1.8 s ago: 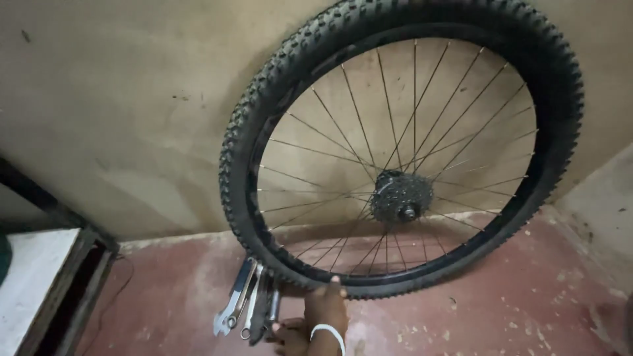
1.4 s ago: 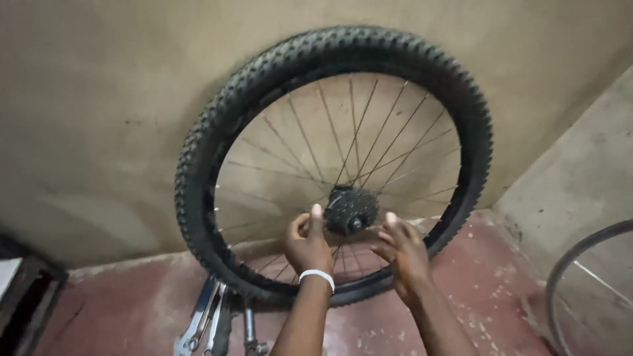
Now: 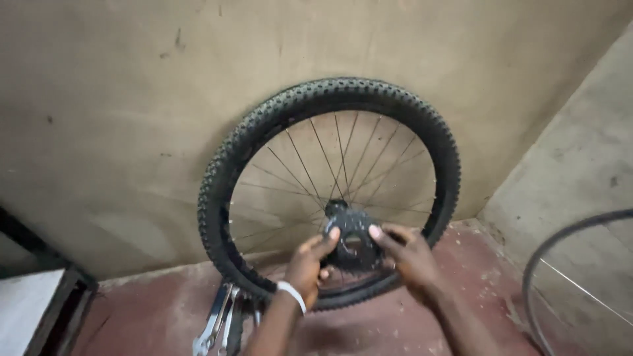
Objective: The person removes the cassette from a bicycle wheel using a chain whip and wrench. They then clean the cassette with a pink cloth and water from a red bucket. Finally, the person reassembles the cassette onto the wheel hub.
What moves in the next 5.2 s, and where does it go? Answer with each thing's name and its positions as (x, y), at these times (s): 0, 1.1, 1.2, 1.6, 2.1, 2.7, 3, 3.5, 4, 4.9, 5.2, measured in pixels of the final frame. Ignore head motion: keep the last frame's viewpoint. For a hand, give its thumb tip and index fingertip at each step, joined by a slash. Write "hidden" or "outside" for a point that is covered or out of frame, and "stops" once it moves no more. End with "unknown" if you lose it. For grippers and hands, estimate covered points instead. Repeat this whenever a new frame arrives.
black bicycle cassette: (353, 242) (359, 237) (362, 239) (365, 241) (369, 257) (387, 260) (386, 247) (388, 245) (403, 248) (388, 277) (378, 282)
small sprocket with lockring: hidden hidden hidden hidden hidden hidden hidden hidden (338, 237) (351, 229) (356, 235)
left hand: (335, 230)/(342, 239) (329, 193)/(370, 209) (325, 192)/(371, 209) (323, 201)/(367, 214) (348, 221)/(368, 236) (356, 231)/(359, 233) (365, 220)/(367, 230) (363, 215)/(368, 225) (344, 219)/(355, 205) (350, 209)/(362, 202) (354, 211)/(367, 205)
right hand: (373, 231)/(368, 233) (380, 248)/(384, 217) (387, 235)/(393, 212) (395, 227)/(390, 236) (391, 226)/(387, 255) (396, 225)/(380, 233) (394, 206)/(378, 221) (410, 196)/(393, 216) (424, 202)/(412, 218) (385, 221)/(375, 231) (373, 226)/(363, 234)

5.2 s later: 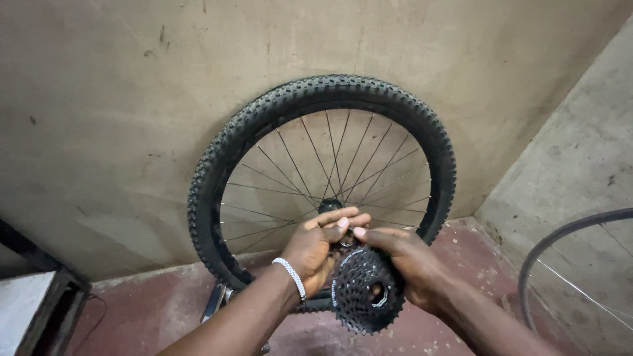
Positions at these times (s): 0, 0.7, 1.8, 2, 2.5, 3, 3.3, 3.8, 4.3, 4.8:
left hand: (342, 217)/(357, 210) (314, 202)/(356, 216) (329, 203)/(358, 220) (343, 222)/(353, 225) (344, 238)/(348, 223) stops
right hand: (362, 232)/(352, 240) (351, 239)/(347, 241) (350, 246)/(352, 249) (366, 237)/(364, 242) stops

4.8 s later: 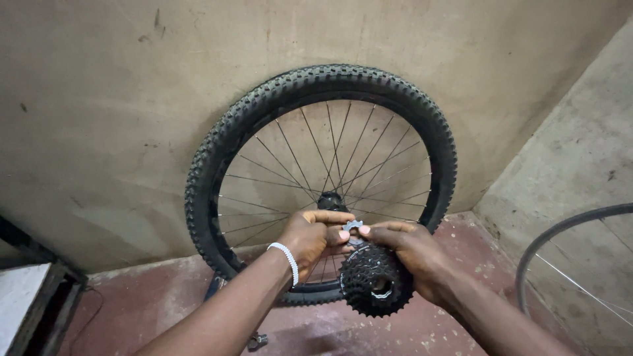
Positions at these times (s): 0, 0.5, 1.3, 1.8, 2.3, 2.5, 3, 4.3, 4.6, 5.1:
black bicycle cassette: (377, 281) (378, 281) (376, 276) (378, 261) (353, 248) (351, 247) (351, 246) (344, 240) (342, 244) (340, 246)
small sprocket with lockring: (354, 232) (356, 234) (362, 225) (388, 211) (364, 233) (362, 234) (364, 235) (368, 220) (372, 227) (372, 231)
left hand: (344, 232)/(352, 219) (345, 233)/(352, 219) (356, 228)/(361, 228) (370, 247)/(372, 236) (348, 226)/(354, 224) (344, 225)/(348, 221) (345, 225)/(353, 224) (341, 223)/(345, 222) (338, 222)/(342, 229) (339, 224)/(339, 227)
right hand: (368, 231)/(361, 236) (368, 231)/(363, 238) (377, 224)/(365, 230) (399, 213)/(395, 215) (375, 228)/(370, 231) (372, 231)/(369, 231) (371, 233)/(371, 226) (372, 222)/(364, 208) (384, 217)/(369, 226) (382, 216)/(367, 232)

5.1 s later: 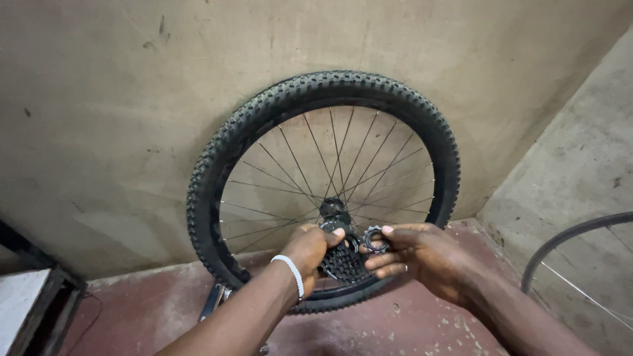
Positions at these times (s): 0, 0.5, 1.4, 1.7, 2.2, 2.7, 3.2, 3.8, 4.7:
black bicycle cassette: (343, 254) (341, 253) (345, 250) (344, 247) (344, 249) (346, 249) (344, 255) (345, 257) (351, 269)
small sprocket with lockring: (376, 239) (374, 239) (375, 241) (373, 238) (371, 240) (367, 237) (352, 243) (354, 248) (361, 251)
left hand: (341, 231)/(342, 234) (341, 230)/(342, 231) (340, 231)/(345, 230) (339, 229)/(345, 229) (341, 230)/(345, 230) (342, 234)/(348, 236) (341, 236)/(348, 236) (341, 237)/(348, 238) (353, 248)/(359, 247)
right hand: (386, 224)/(371, 240) (388, 226)/(371, 240) (384, 221)/(375, 237) (386, 220)/(373, 233) (385, 223)/(370, 235) (380, 229)/(372, 230) (361, 254)/(362, 240) (353, 266)/(361, 248) (359, 259)/(367, 246)

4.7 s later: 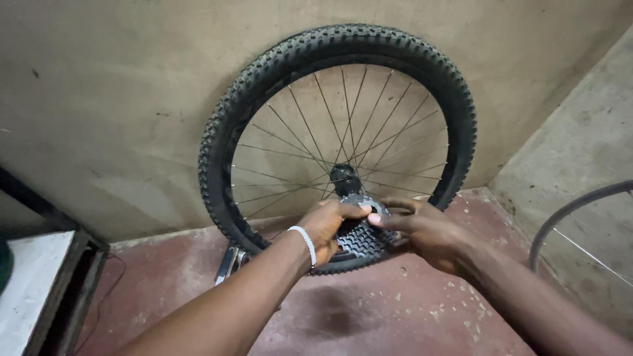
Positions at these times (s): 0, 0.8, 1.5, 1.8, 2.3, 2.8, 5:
black bicycle cassette: (363, 228) (369, 259) (357, 284) (355, 287) (363, 290) hidden hidden
small sprocket with lockring: (374, 211) (374, 248) hidden hidden hidden hidden hidden
left hand: (366, 208)/(371, 207) (366, 236)/(367, 239) (349, 279)/(344, 275) (345, 282)/(338, 282) (351, 265)/(343, 269) (588, 154)/(576, 181) outside
right hand: (372, 217)/(379, 207) (379, 237)/(374, 240) (364, 270)/(372, 267) (358, 270)/(368, 268) (372, 260)/(376, 270) (574, 153)/(546, 162) unknown

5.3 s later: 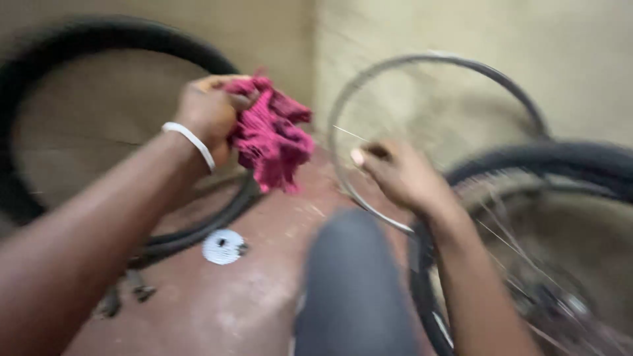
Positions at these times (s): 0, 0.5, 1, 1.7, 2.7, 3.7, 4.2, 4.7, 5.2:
black bicycle cassette: (224, 246) (224, 246) (224, 246) (224, 246) (200, 194) (177, 184) (178, 177) (164, 184) (178, 183)
pink cloth: (271, 133) (185, 204) (207, 196) (258, 235) (169, 227) (134, 155) (172, 196) (141, 172) (155, 191)
left hand: (252, 98)/(257, 81) (174, 170)/(183, 169) (182, 183)/(180, 188) (162, 186)/(156, 198) (176, 177)/(169, 179) (113, 143)/(125, 145) (91, 138)/(107, 160) (80, 151)/(102, 168) (95, 151)/(114, 170)
right hand: (357, 156)/(363, 155) (203, 173)/(207, 178) (223, 180)/(221, 184) (235, 214)/(239, 216) (171, 203)/(172, 196) (114, 136)/(116, 127) (165, 120)/(170, 138) (113, 144)/(118, 140) (130, 127)/(142, 137)

